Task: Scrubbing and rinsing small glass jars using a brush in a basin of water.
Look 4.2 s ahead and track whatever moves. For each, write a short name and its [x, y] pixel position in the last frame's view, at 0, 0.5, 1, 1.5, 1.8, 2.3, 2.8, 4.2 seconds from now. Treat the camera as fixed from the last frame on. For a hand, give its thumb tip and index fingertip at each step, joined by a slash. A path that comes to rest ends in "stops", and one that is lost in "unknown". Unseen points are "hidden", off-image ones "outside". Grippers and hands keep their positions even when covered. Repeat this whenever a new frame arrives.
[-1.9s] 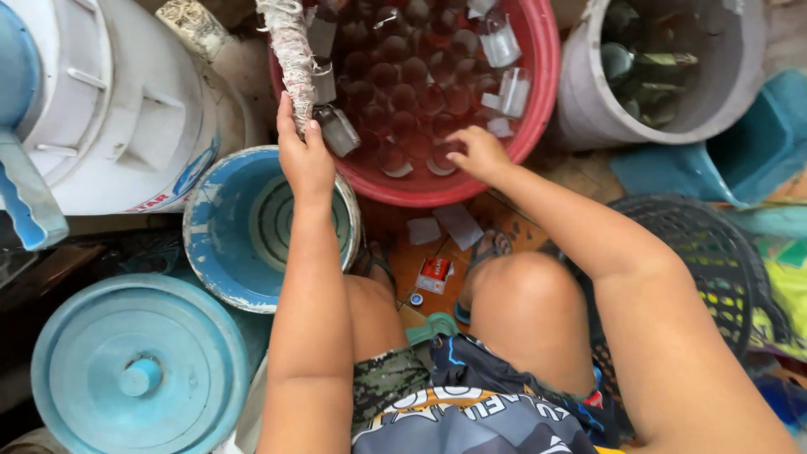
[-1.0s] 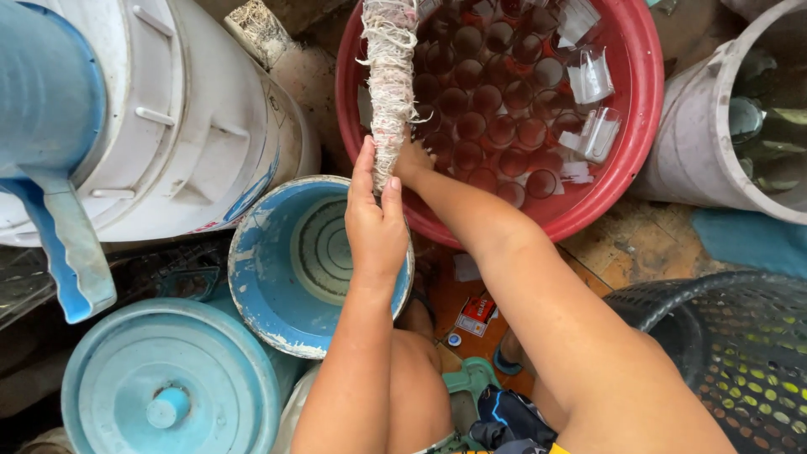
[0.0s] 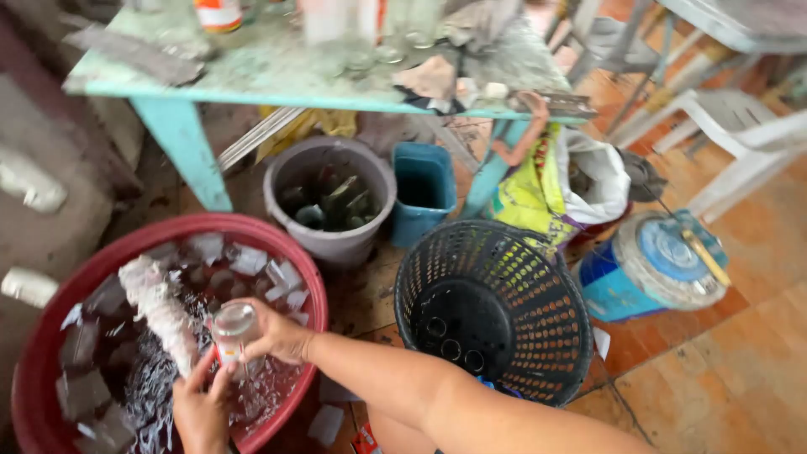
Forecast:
white string-wrapped bottle brush: [165, 320] [166, 329] [124, 338] [151, 342] [179, 352] [158, 374] [277, 446] [184, 400]
small clear glass jar: [236, 335] [253, 343] [221, 365] [218, 353] [238, 321] [225, 303] [212, 311] [216, 321]
red and white jar label: [227, 354] [254, 354] [202, 362] [209, 376] [217, 419] [266, 405] stops
left hand: [232, 359]/[216, 345] [215, 362]/[208, 354] [207, 364]/[200, 366] [225, 383]/[220, 380] [233, 414]/[238, 413] [191, 425]/[186, 417] outside [206, 442]/[186, 424]
right hand: [240, 358]/[225, 303] [232, 348]/[215, 323] [224, 324]/[219, 335] [236, 303]/[235, 319] [264, 274]/[257, 287] [259, 279]/[246, 297] [244, 287]/[229, 298] [238, 306]/[221, 307]

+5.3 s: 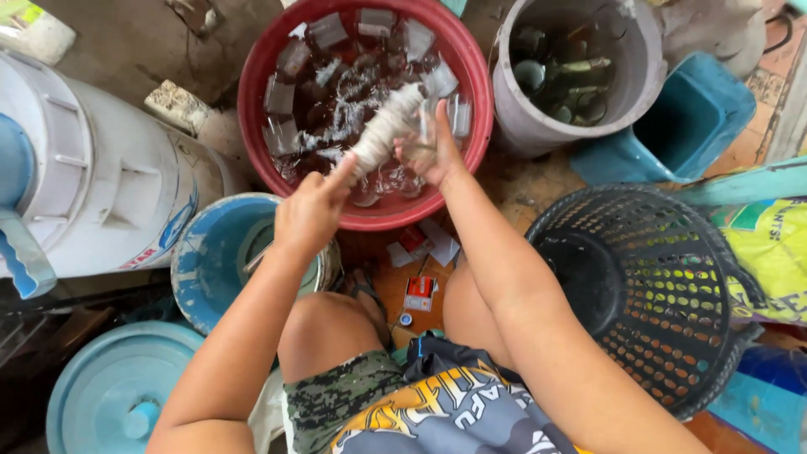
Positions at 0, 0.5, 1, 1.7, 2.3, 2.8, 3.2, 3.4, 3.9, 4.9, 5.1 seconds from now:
white string-wrapped bottle brush: [378, 136] [333, 165] [360, 141] [383, 139] [361, 180] [375, 121] [390, 159] [347, 113] [365, 160] [394, 152] [346, 110]
small clear glass jar: [417, 129] [407, 119] [417, 124] [406, 129] [412, 119] [401, 127] [413, 125] [393, 126] [418, 116] [415, 124] [394, 125]
left hand: [344, 190]/[352, 158] [324, 186]/[326, 177] [335, 190]/[334, 157] [351, 193]/[366, 160] [351, 198]/[351, 184] [347, 175]/[365, 141] [353, 198]/[366, 164] [334, 163]/[340, 139] [350, 192]/[347, 175] [364, 202]/[379, 172] [337, 153]/[332, 142]
right hand: [438, 100]/[411, 109] [432, 109]/[398, 100] [439, 99]/[409, 103] [422, 107]/[397, 121] [437, 103]/[407, 104] [422, 106]/[406, 113] [438, 108]/[421, 115] [416, 109]/[397, 113] [439, 102]/[415, 103] [426, 121]/[417, 120] [423, 106]/[404, 103]

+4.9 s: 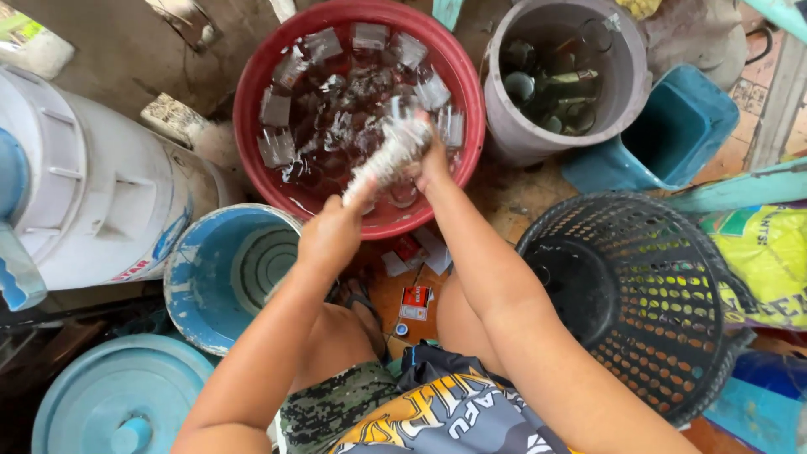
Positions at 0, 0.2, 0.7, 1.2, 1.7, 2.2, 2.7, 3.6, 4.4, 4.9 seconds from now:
white string-wrapped bottle brush: [386, 160] [339, 120] [357, 164] [381, 139] [387, 154] [347, 108] [365, 174] [337, 121] [378, 170] [356, 133]
small clear glass jar: [407, 132] [387, 134] [408, 124] [404, 146] [411, 140] [386, 142] [409, 122] [385, 138] [403, 143] [390, 145]
left hand: [356, 210]/[371, 180] [329, 162]/[324, 151] [341, 196]/[340, 178] [359, 195]/[372, 164] [348, 198]/[369, 171] [336, 161]/[345, 134] [355, 204]/[354, 190] [322, 170]/[325, 141] [352, 215]/[366, 185] [331, 170]/[327, 147]
right hand: [418, 130]/[409, 129] [414, 115]/[397, 112] [422, 114]/[405, 110] [404, 122]/[389, 133] [421, 127]/[408, 128] [411, 121]/[401, 114] [431, 112]/[415, 111] [409, 119]/[395, 114] [421, 128]/[405, 131] [406, 128]/[387, 131]

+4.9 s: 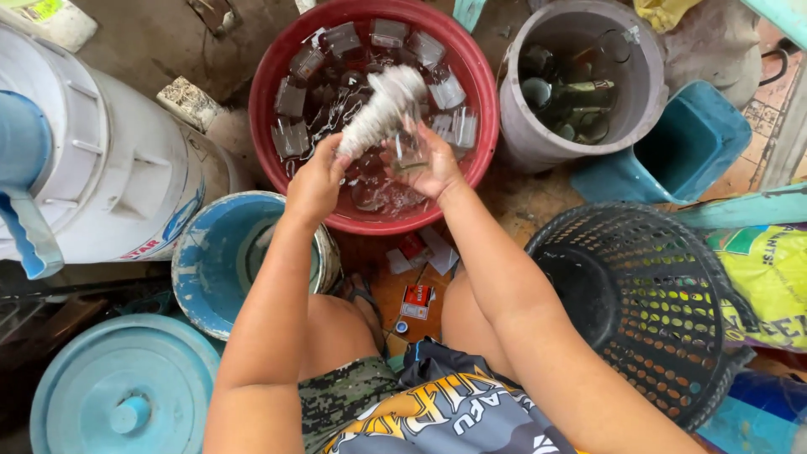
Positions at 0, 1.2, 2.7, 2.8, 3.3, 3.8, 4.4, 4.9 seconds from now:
white string-wrapped bottle brush: [373, 121] [340, 126] [334, 153] [336, 154] [332, 164] [356, 174] [346, 149] [389, 169]
small clear glass jar: [405, 136] [427, 126] [433, 144] [429, 160] [390, 174] [391, 180] [387, 146] [403, 151]
left hand: [347, 156]/[343, 134] [325, 152]/[314, 131] [321, 183]/[315, 155] [325, 186]/[319, 160] [318, 190]/[318, 166] [328, 159]/[353, 161] [304, 157]/[298, 161] [363, 196]/[368, 174]
right hand: [422, 120]/[402, 122] [457, 109]/[415, 107] [417, 157]/[455, 115] [424, 186]/[437, 135] [391, 197]/[391, 161] [395, 205]/[389, 160] [393, 138]/[397, 123] [411, 121]/[400, 133]

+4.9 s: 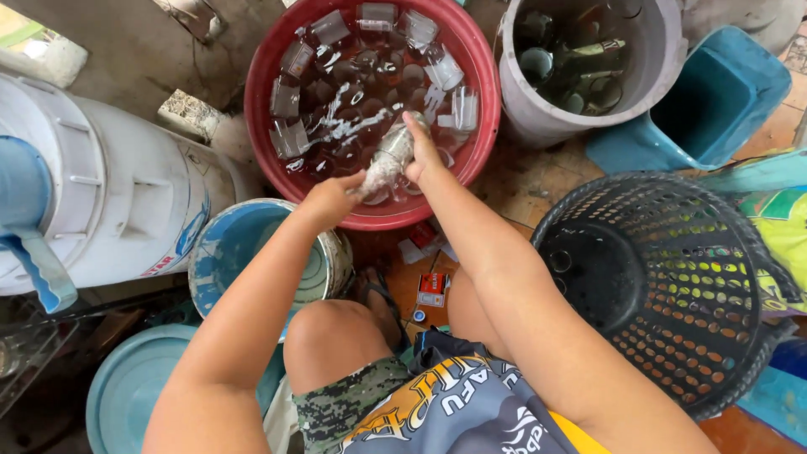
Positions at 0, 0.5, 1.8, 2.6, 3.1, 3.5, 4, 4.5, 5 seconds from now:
white string-wrapped bottle brush: [385, 165] [401, 152] [378, 151] [351, 156] [352, 131] [381, 131] [396, 125] [336, 111] [364, 90]
small clear glass jar: [400, 144] [420, 127] [424, 119] [428, 91] [418, 96] [409, 116] [419, 108] [413, 103] [400, 117]
left hand: [361, 195]/[364, 172] [374, 180]/[380, 173] [325, 193]/[342, 164] [326, 200]/[334, 179] [342, 176]/[347, 174] [357, 188]/[354, 151] [377, 182]/[376, 147] [339, 170]/[322, 151] [361, 155]/[362, 120]
right hand: [405, 113]/[396, 124] [449, 105]/[413, 113] [455, 90]/[436, 101] [403, 106]/[433, 68] [451, 84]/[426, 99] [427, 94]/[406, 106] [428, 94]/[415, 81] [428, 86]/[408, 83] [422, 87]/[402, 91]

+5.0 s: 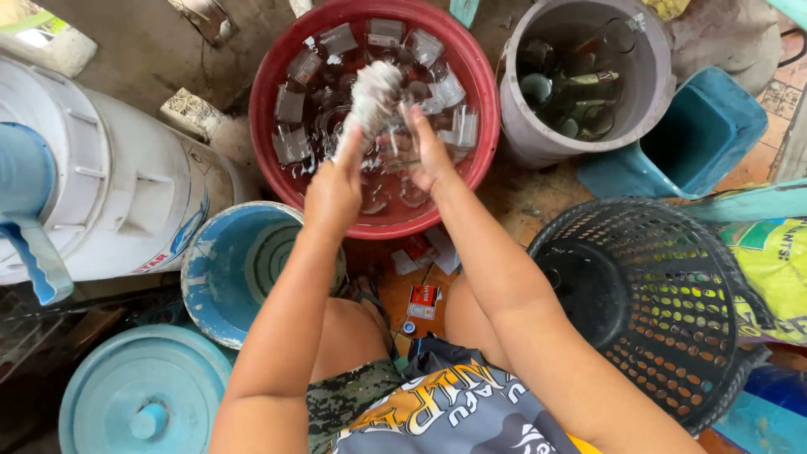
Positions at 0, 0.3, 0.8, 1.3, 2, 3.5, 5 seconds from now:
white string-wrapped bottle brush: [368, 106] [384, 141] [355, 121] [351, 97] [344, 112] [382, 173] [415, 135]
small clear glass jar: [400, 134] [414, 121] [411, 123] [403, 129] [407, 125] [399, 118] [448, 139]
left hand: [362, 168]/[365, 134] [365, 195]/[368, 162] [351, 174]/[344, 135] [348, 154]/[343, 116] [341, 165]/[331, 128] [366, 223]/[367, 187] [398, 192]/[402, 159]
right hand: [423, 106]/[402, 109] [427, 100]/[405, 106] [436, 100]/[409, 97] [425, 111]/[395, 106] [427, 102]/[399, 104] [420, 110]/[392, 109] [460, 111]/[445, 112]

